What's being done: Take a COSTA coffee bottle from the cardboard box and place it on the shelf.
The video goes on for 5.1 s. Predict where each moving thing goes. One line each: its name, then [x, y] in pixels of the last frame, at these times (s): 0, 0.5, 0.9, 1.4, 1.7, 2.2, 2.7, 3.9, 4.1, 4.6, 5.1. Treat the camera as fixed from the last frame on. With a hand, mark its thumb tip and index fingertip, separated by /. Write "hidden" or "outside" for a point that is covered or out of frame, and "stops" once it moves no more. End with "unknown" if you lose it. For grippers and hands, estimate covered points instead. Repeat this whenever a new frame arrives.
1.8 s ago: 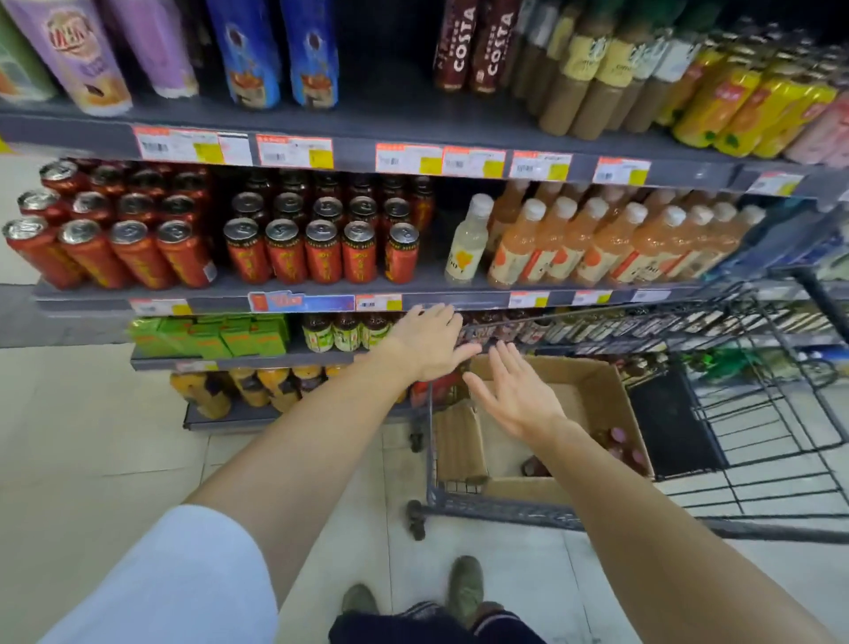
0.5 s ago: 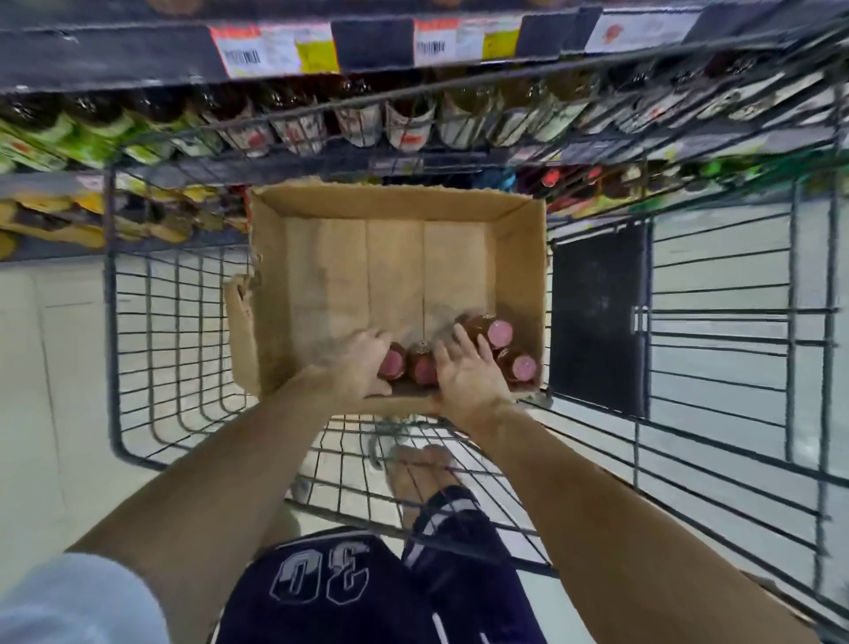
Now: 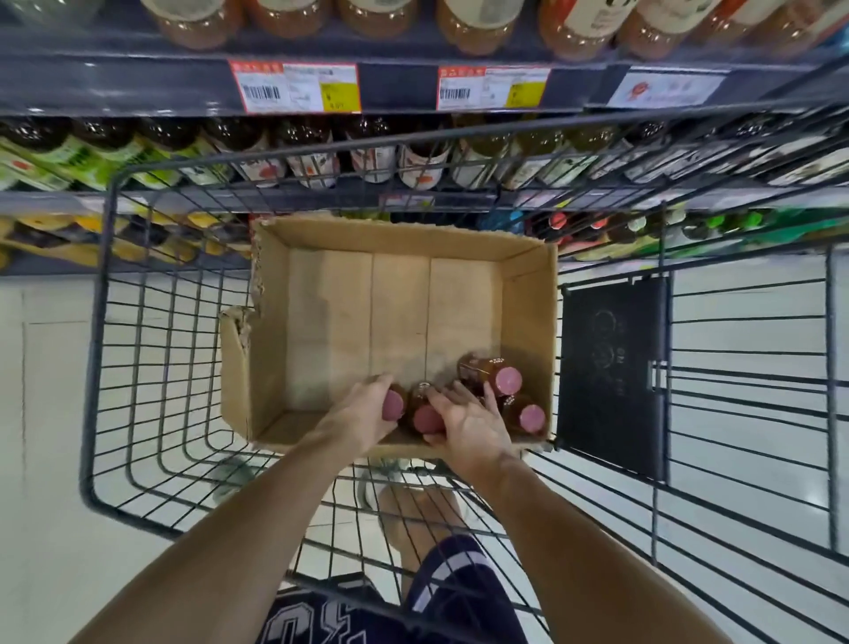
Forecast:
dark red COSTA coffee bottle: [390, 402] [310, 379] outside hidden hidden hidden hidden hidden hidden hidden hidden
dark red COSTA coffee bottle: [424, 410] [358, 393] outside hidden hidden hidden hidden hidden hidden hidden hidden
left hand: [397, 424]/[396, 385] [306, 412]/[322, 360] outside unknown
right hand: [430, 425]/[424, 379] [350, 417]/[360, 376] outside unknown

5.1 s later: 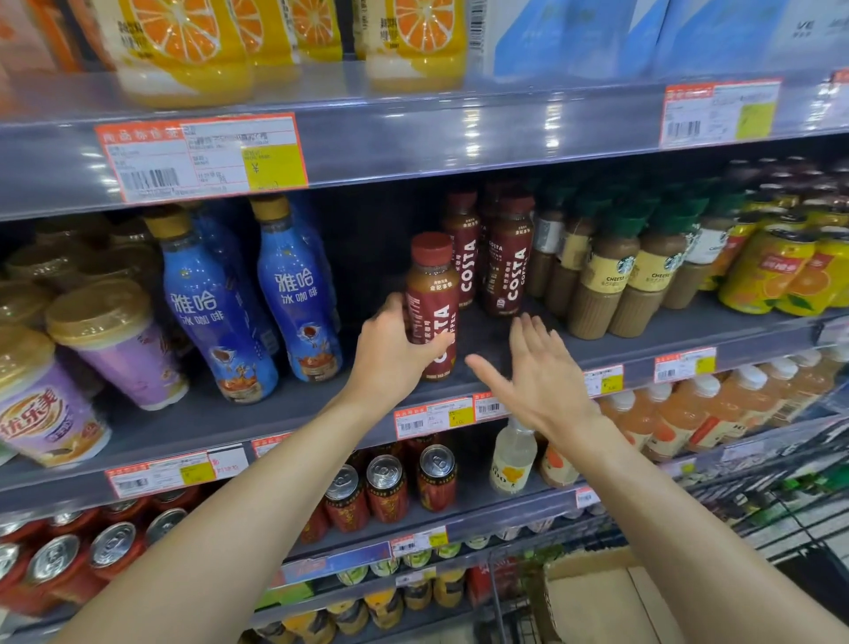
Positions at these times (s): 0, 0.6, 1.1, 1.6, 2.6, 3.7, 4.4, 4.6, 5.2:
dark red COSTA coffee bottle: [432, 307] [460, 291] [468, 270] [460, 261] [455, 253] stops
left hand: [452, 335]/[421, 305] [484, 319]/[449, 287] [496, 291]/[462, 267] [490, 281]/[462, 257] [481, 402]/[461, 338] outside outside/[725, 640] outside outside
right hand: [473, 354]/[519, 320] [471, 363]/[511, 347] [472, 365]/[512, 351] [472, 364]/[512, 351] [477, 430]/[500, 370] outside outside outside/[764, 629] outside/[742, 641]

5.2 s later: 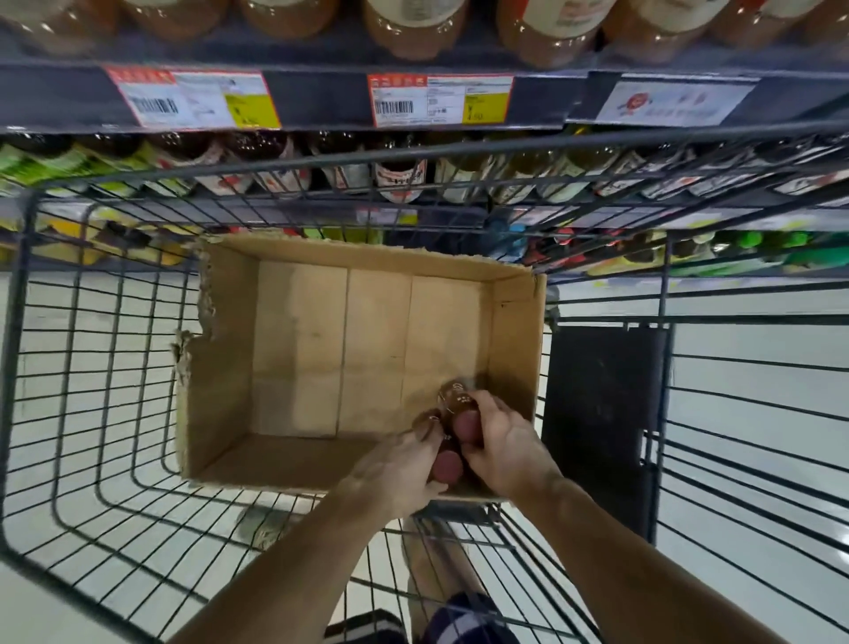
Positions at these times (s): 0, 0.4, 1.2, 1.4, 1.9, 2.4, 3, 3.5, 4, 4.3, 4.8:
dark red COSTA coffee bottle: [440, 454] [395, 476] hidden hidden hidden hidden hidden hidden hidden hidden hidden
dark red COSTA coffee bottle: [463, 413] [420, 428] hidden hidden hidden hidden hidden hidden hidden hidden hidden
left hand: [451, 478]/[448, 422] [409, 491]/[403, 423] unknown
right hand: [463, 441]/[467, 388] [410, 448]/[428, 406] unknown

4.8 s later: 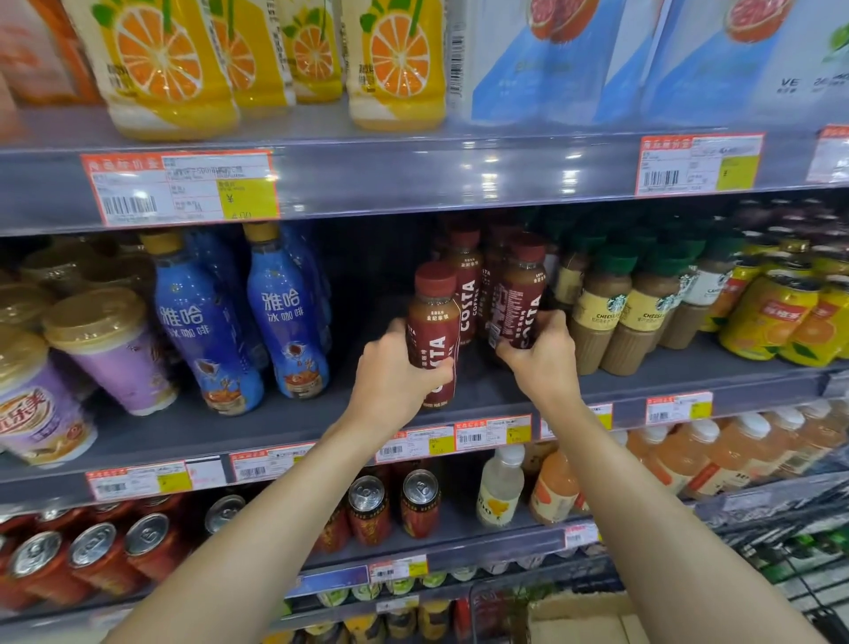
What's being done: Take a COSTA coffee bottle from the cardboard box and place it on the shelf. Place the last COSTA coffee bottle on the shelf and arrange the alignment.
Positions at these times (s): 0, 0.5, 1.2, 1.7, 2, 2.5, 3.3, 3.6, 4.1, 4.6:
dark red COSTA coffee bottle: [434, 335] [435, 333] [463, 307] [470, 299] [468, 297] [476, 306] stops
left hand: [455, 361]/[425, 330] [457, 360]/[424, 326] [482, 332]/[448, 304] [483, 319]/[453, 291] [486, 339]/[441, 300] [592, 515]/[583, 449] outside outside outside outside
right hand: [495, 339]/[529, 320] [483, 361]/[531, 335] [461, 402]/[515, 361] [459, 401]/[514, 362] [461, 406]/[517, 358] [573, 537]/[602, 477] outside outside outside outside

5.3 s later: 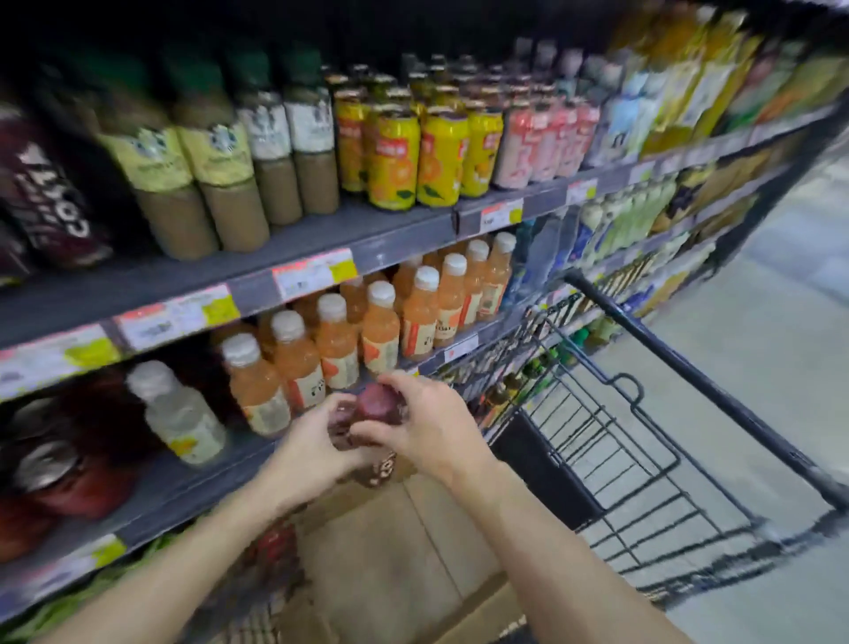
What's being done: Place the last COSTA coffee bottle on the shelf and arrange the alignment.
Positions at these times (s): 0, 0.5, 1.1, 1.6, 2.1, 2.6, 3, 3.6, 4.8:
dark red COSTA coffee bottle: [375, 432] [167, 363] outside outside outside [50, 211] [59, 204] [27, 189] [23, 202]
left hand: [394, 460]/[374, 412] [111, 382]/[110, 321] outside outside outside outside outside outside [133, 114]/[99, 66]
right hand: [350, 427]/[371, 383] [66, 327]/[119, 260] outside outside outside outside outside outside/[43, 119] [183, 85]/[171, 36]

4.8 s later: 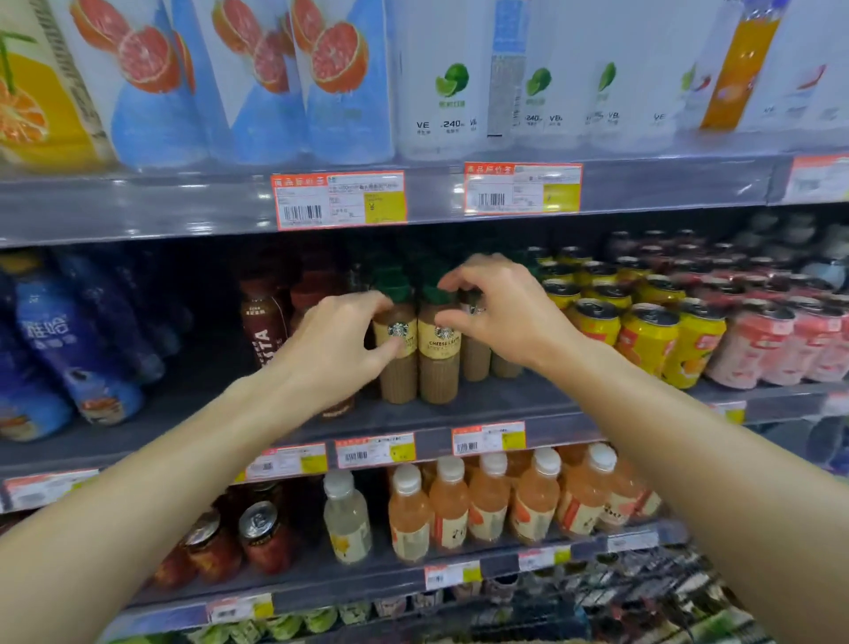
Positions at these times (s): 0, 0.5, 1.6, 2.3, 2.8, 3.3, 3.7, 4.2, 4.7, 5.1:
Starbucks cheese latte bottle: [397, 344] [397, 341] [393, 341] [380, 355] stops
left hand: [403, 336]/[392, 300] [398, 298]/[388, 265] [405, 301]/[401, 276] [391, 317]/[382, 283] [377, 264]/[380, 258] [395, 277]/[394, 267] [382, 281]/[384, 273] [370, 287]/[382, 273] [376, 263]/[383, 249] [379, 263]/[384, 254]
right hand: [437, 314]/[439, 280] [425, 297]/[425, 261] [430, 304]/[430, 275] [417, 316]/[416, 284] [442, 267]/[433, 248] [424, 276]/[422, 272] [411, 279]/[407, 273] [407, 264]/[403, 260] [422, 263]/[411, 245] [417, 260]/[408, 247]

